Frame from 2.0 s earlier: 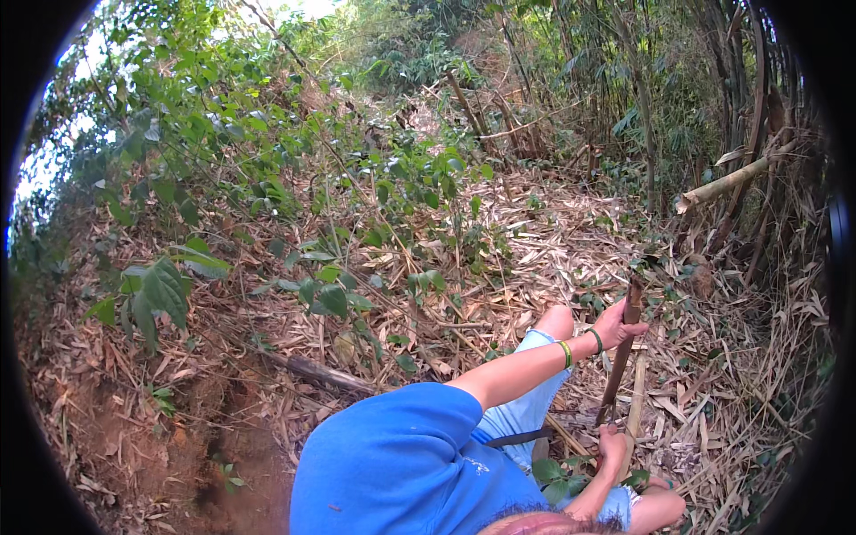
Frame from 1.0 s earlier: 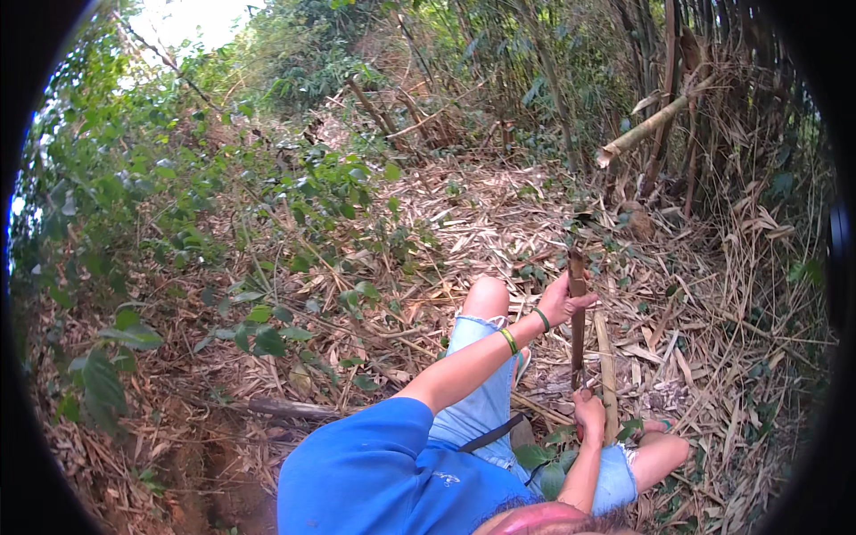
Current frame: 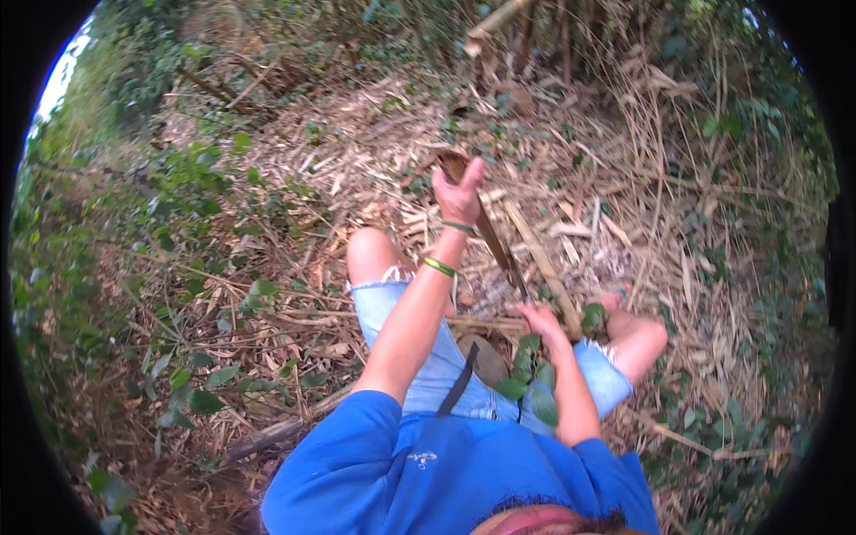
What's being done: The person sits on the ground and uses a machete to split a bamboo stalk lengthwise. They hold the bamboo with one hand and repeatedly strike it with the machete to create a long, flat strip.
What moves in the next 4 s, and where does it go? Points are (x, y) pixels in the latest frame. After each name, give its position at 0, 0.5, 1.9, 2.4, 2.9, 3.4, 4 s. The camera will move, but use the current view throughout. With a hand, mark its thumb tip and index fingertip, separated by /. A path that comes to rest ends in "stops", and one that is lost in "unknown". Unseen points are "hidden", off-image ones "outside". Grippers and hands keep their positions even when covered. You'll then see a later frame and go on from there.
split bamboo half: (483, 225) (511, 208) (496, 223) (504, 200) (492, 212) (494, 177) (491, 173)
machete: (519, 281) (569, 183) (515, 270) (525, 183) (523, 264) (528, 262) (532, 268)
left hand: (471, 161)/(464, 160) (515, 166)/(498, 146) (483, 207)/(479, 189) (498, 176)/(494, 166) (470, 176)/(472, 170) (476, 137)/(480, 135) (463, 132)/(468, 131)
right hand: (518, 304)/(522, 316) (563, 250)/(544, 265) (519, 285)/(525, 300) (536, 232)/(532, 258) (532, 278)/(535, 305) (539, 269)/(536, 287) (535, 276)/(531, 293)

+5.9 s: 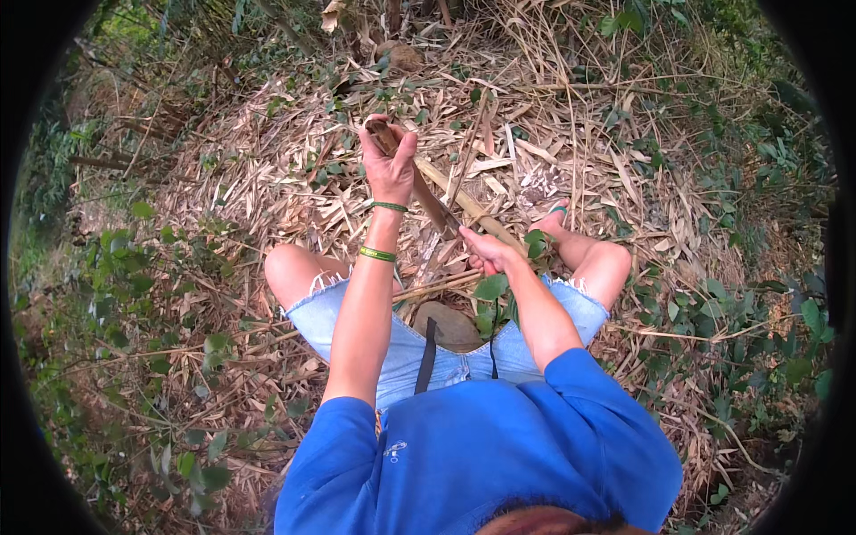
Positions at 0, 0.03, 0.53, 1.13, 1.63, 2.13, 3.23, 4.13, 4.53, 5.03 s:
split bamboo half: (419, 185) (418, 184) (427, 152) (418, 167) (418, 164) (418, 137) (359, 113) (518, 169) (582, 202) (482, 267)
machete: (451, 219) (452, 220) (460, 215) (436, 206) (452, 216) (451, 190) (481, 188) (599, 69) (658, 77) (464, 295)
left hand: (405, 134)/(382, 120) (409, 132)/(386, 119) (409, 117)/(393, 107) (404, 114)/(391, 109) (399, 116)/(389, 111) (409, 94)/(394, 90) (255, 110)/(257, 85) (427, 253)/(452, 241) (560, 330)/(553, 291) (503, 387)/(487, 343)
right hand: (457, 228)/(466, 253) (462, 225)/(469, 251) (466, 230)/(473, 244) (448, 209)/(461, 243) (464, 222)/(471, 247) (450, 197)/(455, 214) (483, 205)/(484, 224) (542, 124)/(558, 126) (644, 173)/(619, 180) (544, 322)/(559, 317)

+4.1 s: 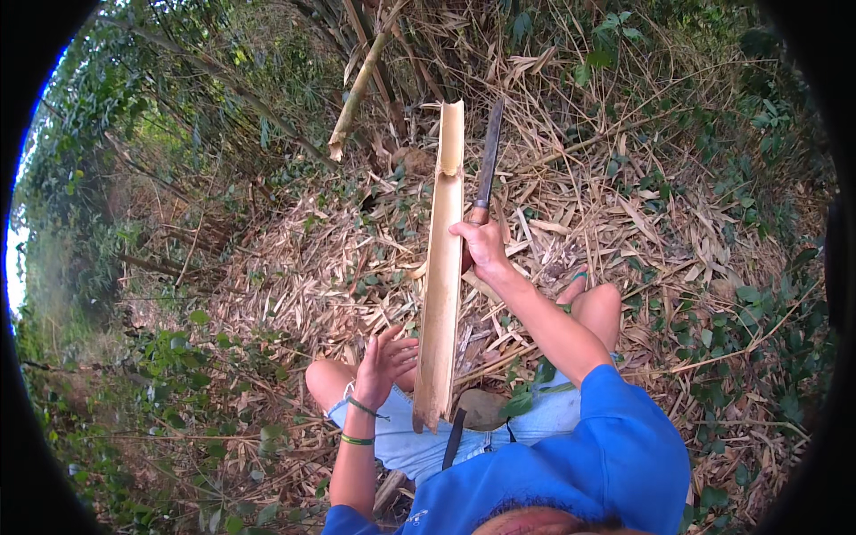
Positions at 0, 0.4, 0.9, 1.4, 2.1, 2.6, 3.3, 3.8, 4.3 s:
split bamboo half: (441, 267) (449, 287) (375, 340) (378, 362) (382, 354) (402, 368) (379, 352) (380, 354) (389, 358)
machete: (488, 163) (489, 165) (390, 360) (399, 311) (405, 351) (458, 198) (426, 248) (398, 283) (388, 377)
left hand: (371, 337)/(402, 328) (446, 376)/(450, 352) (406, 414)/(402, 388) (405, 462)/(401, 433) (391, 453)/(405, 436) (393, 474)/(419, 446) (386, 425)/(385, 380) (401, 429)/(379, 367) (404, 444)/(384, 381)
right hand: (452, 228)/(467, 225) (487, 251)/(492, 258) (449, 374)/(465, 370) (474, 322)/(480, 324) (476, 323)/(480, 318) (530, 218)/(537, 222) (490, 281)/(499, 281) (464, 304)/(473, 308) (455, 363)/(460, 360)

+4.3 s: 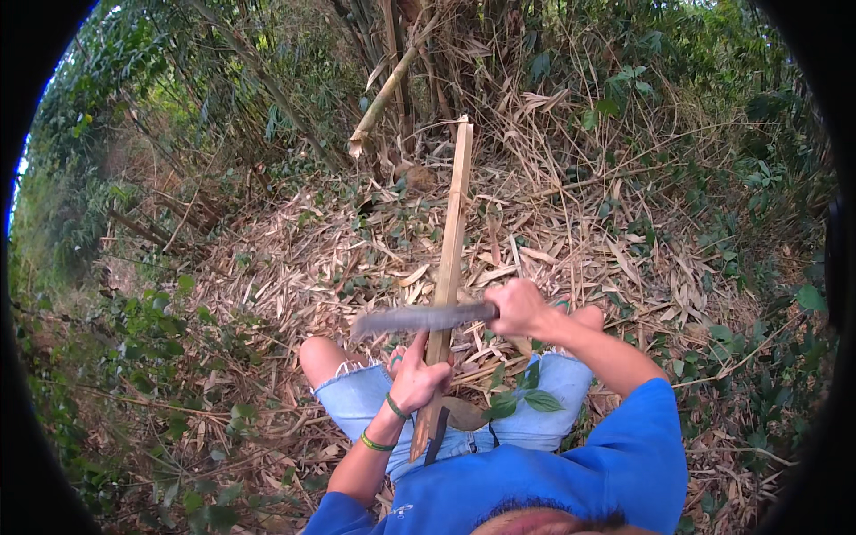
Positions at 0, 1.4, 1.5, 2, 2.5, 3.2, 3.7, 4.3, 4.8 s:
split bamboo half: (445, 288) (441, 297) (427, 282) (395, 279) (420, 254) (421, 271) (379, 262) (420, 277) (434, 279)
machete: (428, 317) (520, 161) (508, 187) (461, 228) (412, 346) (434, 231) (404, 331) (430, 245) (450, 255)
left hand: (448, 374)/(433, 313) (418, 420)/(413, 358) (412, 411)/(404, 348) (401, 364)/(411, 332) (423, 337)/(420, 309) (427, 357)/(428, 338) (404, 345)/(407, 328) (419, 372)/(422, 345) (420, 382)/(428, 357)
right hand: (493, 308)/(497, 306) (551, 194)/(556, 200) (531, 211)/(539, 213) (485, 270)/(496, 278) (467, 315)/(471, 308) (492, 262)/(499, 264) (474, 294)/(480, 294) (494, 263)/(502, 264) (510, 242)/(513, 243)

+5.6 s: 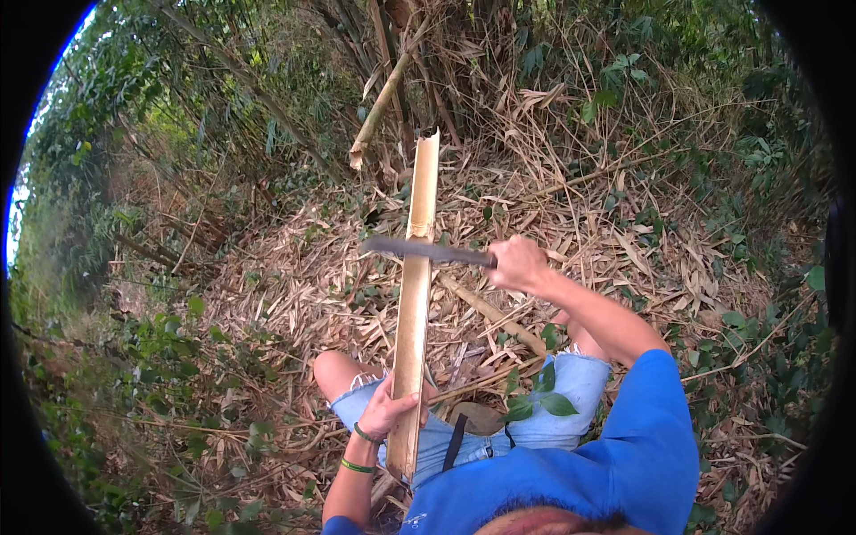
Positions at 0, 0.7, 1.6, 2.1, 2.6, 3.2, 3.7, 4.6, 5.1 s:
split bamboo half: (413, 308) (420, 303) (456, 284) (452, 294) (441, 301) (431, 329) (441, 337) (447, 315) (439, 317)
machete: (433, 251) (444, 237) (516, 142) (431, 309) (440, 225) (446, 218) (508, 164) (478, 176) (458, 221)
left hand: (421, 397)/(421, 373) (417, 410)/(423, 384) (433, 384)/(452, 358) (456, 390)/(453, 352) (442, 400)/(442, 346) (425, 427)/(436, 390) (422, 437)/(438, 387) (442, 405)/(439, 350) (431, 417)/(430, 360)
right hand: (499, 270)/(505, 271) (509, 239)/(511, 240) (485, 197)/(486, 198) (500, 284)/(507, 283) (510, 242)/(517, 247) (501, 246)/(507, 253) (553, 200)/(556, 202) (523, 220)/(526, 227) (510, 244)/(517, 250)

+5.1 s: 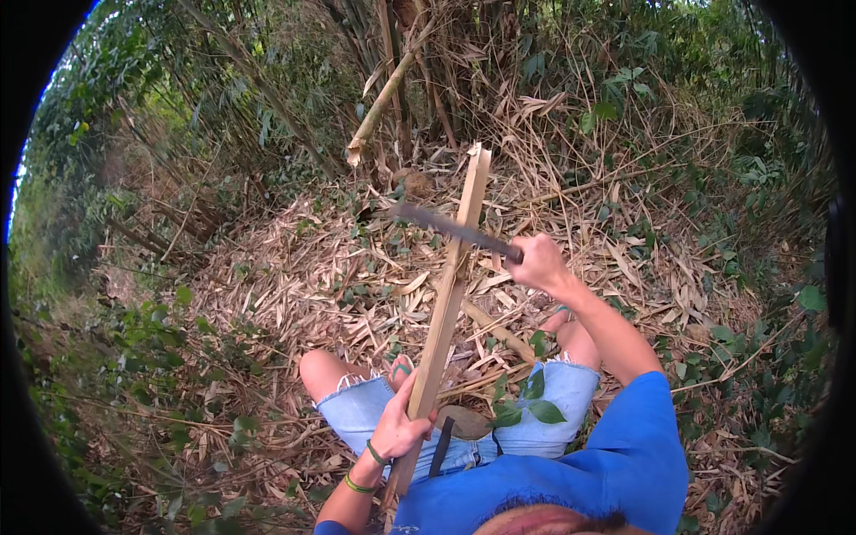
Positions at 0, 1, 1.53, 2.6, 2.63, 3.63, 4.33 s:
split bamboo half: (440, 328) (436, 309) (429, 318) (473, 238) (475, 244) (482, 275) (393, 304)
machete: (461, 231) (480, 191) (467, 212) (702, 152) (705, 149) (538, 212) (478, 294)
left hand: (429, 429)/(428, 371) (427, 423)/(419, 391) (407, 433)/(391, 404) (402, 306)/(345, 254) (413, 309)/(358, 258) (479, 242)/(510, 245) (408, 338)/(415, 311)
right hand: (513, 257)/(520, 263) (546, 210)/(547, 212) (540, 227)/(543, 229) (618, 157)/(609, 143) (621, 147)/(612, 136) (500, 289)/(493, 263) (503, 328)/(513, 322)

